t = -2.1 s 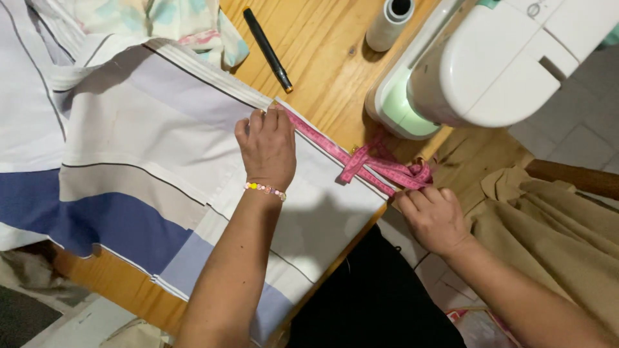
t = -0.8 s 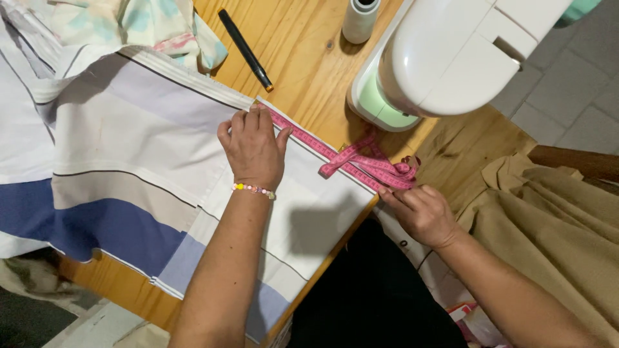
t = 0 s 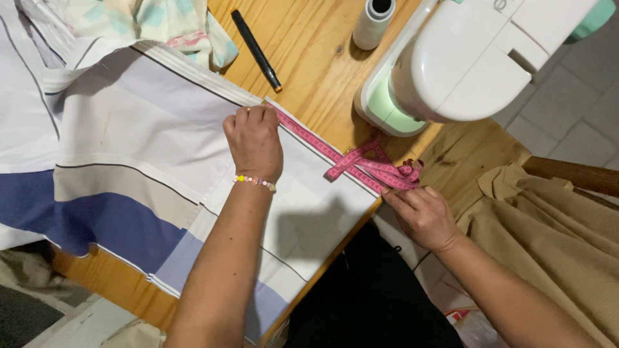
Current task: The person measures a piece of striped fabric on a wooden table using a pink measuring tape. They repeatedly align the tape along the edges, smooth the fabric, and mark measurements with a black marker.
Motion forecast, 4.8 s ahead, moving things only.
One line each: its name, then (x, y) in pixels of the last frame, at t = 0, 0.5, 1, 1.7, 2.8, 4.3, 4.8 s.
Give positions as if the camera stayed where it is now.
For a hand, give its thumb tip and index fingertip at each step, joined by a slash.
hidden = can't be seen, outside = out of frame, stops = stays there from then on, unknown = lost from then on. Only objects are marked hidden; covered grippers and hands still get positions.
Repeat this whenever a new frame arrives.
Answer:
pink measuring tape: (352, 159) (357, 159) (358, 160) (358, 159) (298, 21) stops
striped blue and white fabric: (157, 157) (157, 157) (157, 157) (157, 157) (205, 169) (229, 197) (232, 198)
left hand: (278, 121)/(271, 117) (272, 113)/(265, 104) (273, 115)/(263, 103) (264, 99)/(256, 98) (230, 320)/(222, 328) (240, 334)/(239, 335) (256, 330)/(256, 330)
right hand: (393, 202)/(385, 195) (390, 199)/(385, 197) (393, 198)/(386, 193) (396, 194)/(385, 188) (369, 173)/(373, 165) (381, 163)/(385, 158) (384, 184)/(384, 166)

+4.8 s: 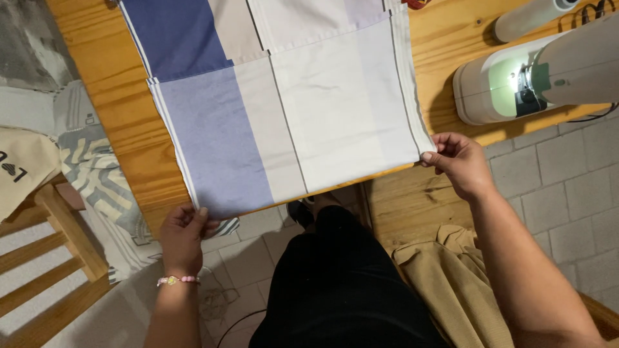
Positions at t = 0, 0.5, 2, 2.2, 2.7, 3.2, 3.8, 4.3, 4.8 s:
striped blue and white fabric: (278, 75) (279, 75) outside (255, 29) (264, 75) (268, 78) (262, 66) outside outside
left hand: (204, 209)/(201, 210) (199, 210)/(198, 210) (25, 90)/outside (152, 145)/(123, 142) (197, 209)/(178, 204) (197, 218)/(180, 213) (282, 197)/(259, 149) (273, 156)/(249, 104) (243, 125)/(201, 74)
right hand: (421, 155)/(430, 142) (424, 155)/(432, 141) outside (413, 85)/(433, 65) (411, 149)/(425, 130) (415, 156)/(428, 141) (318, 176)/(323, 123) (297, 143)/(296, 85) (313, 104)/(325, 43)

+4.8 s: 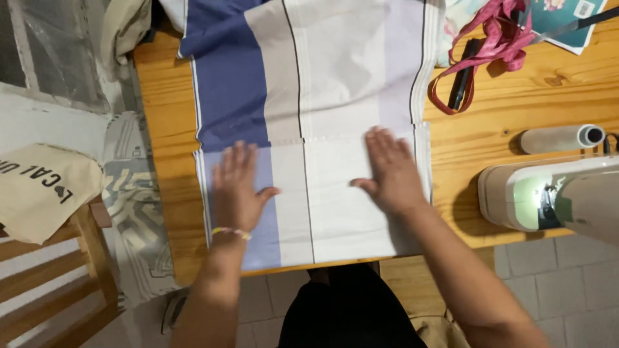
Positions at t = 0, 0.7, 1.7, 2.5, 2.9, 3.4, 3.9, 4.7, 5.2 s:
pink measuring tape: (495, 43) (521, 21) (499, 31) (549, 18) (508, 62) (512, 63) (510, 66) (494, 155) (485, 170)
left hand: (280, 191)/(253, 145) (259, 184)/(226, 149) (249, 191)/(214, 155) (316, 168)/(315, 134) (418, 158)/(433, 130) (411, 163)/(435, 132) (406, 164)/(434, 133) (401, 162)/(430, 134) (400, 161)/(430, 134)
right hand: (348, 186)/(366, 134) (488, 67)/(488, 64) (524, 40)/(518, 54) (457, 125)/(452, 127) (427, 147)/(418, 155) (432, 139)/(421, 153) (430, 141)/(421, 152) (440, 236)/(431, 244) (430, 252)/(421, 257)

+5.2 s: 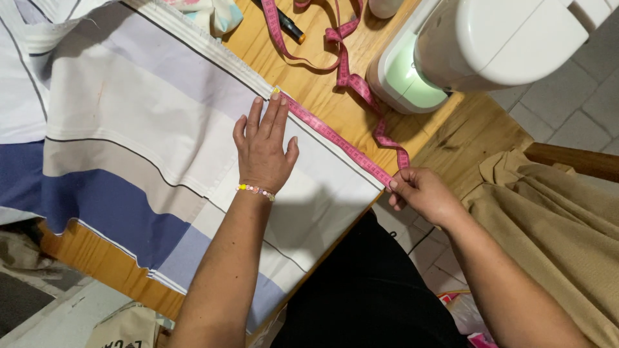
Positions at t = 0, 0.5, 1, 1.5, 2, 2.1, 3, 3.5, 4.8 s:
pink measuring tape: (358, 87) (360, 92) (361, 91) (363, 90) (362, 90) (361, 91) (363, 90) (361, 89) (319, 22)
striped blue and white fabric: (160, 145) (160, 145) (160, 145) (160, 145) (160, 145) (160, 145) (160, 145) (160, 145) (209, 158)
left hand: (292, 140)/(286, 100) (292, 138)/(286, 101) (294, 138)/(287, 99) (294, 137)/(288, 98) (294, 137)/(288, 98) (294, 137)/(288, 98) (295, 137)/(287, 98) (304, 132)/(285, 85) (180, 261)/(163, 250)
right hand: (392, 183)/(389, 193) (391, 185)/(389, 193) (391, 185)/(390, 193) (395, 185)/(390, 191) (396, 186)/(391, 192) (396, 187)/(391, 191) (397, 183)/(393, 188) (406, 171)/(401, 175) (334, 47)/(349, 30)

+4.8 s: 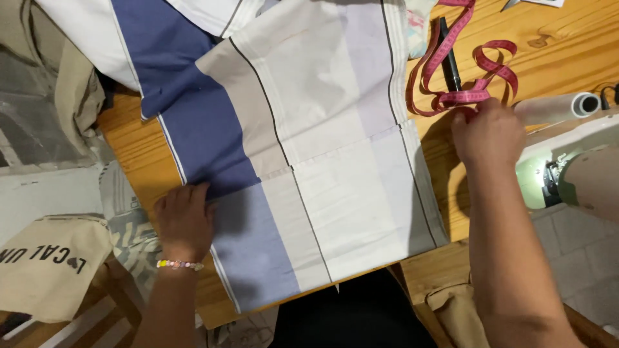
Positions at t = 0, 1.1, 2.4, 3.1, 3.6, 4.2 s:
striped blue and white fabric: (276, 130) (287, 149) (287, 154) (287, 152) (287, 152) (284, 148)
left hand: (214, 206)/(206, 187) (213, 222)/(205, 218) (199, 210)/(197, 195) (201, 225)/(205, 230) (180, 180)/(174, 178) (203, 190)/(198, 181)
right hand: (462, 116)/(481, 112) (402, 166)/(415, 158) (413, 164)/(407, 147) (445, 236)/(443, 223) (442, 233)/(446, 225) (442, 236)/(449, 228)

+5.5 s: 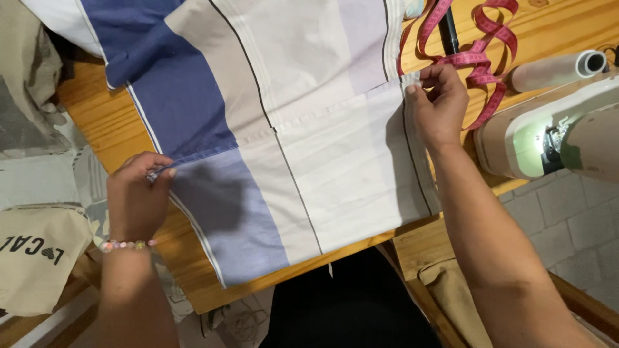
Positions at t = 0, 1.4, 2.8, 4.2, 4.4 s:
pink measuring tape: (472, 60) (472, 60) (434, 99) (436, 119) (439, 131)
striped blue and white fabric: (269, 114) (267, 66) stops
left hand: (170, 173)/(170, 165) (261, 217)/(236, 190) (399, 76)/(386, 68) (399, 113)/(404, 86) (412, 115)/(403, 83)
right hand: (413, 85)/(421, 79) (420, 100)/(436, 76) (430, 202)/(429, 178) (443, 205)/(438, 209) (440, 211)/(434, 221)

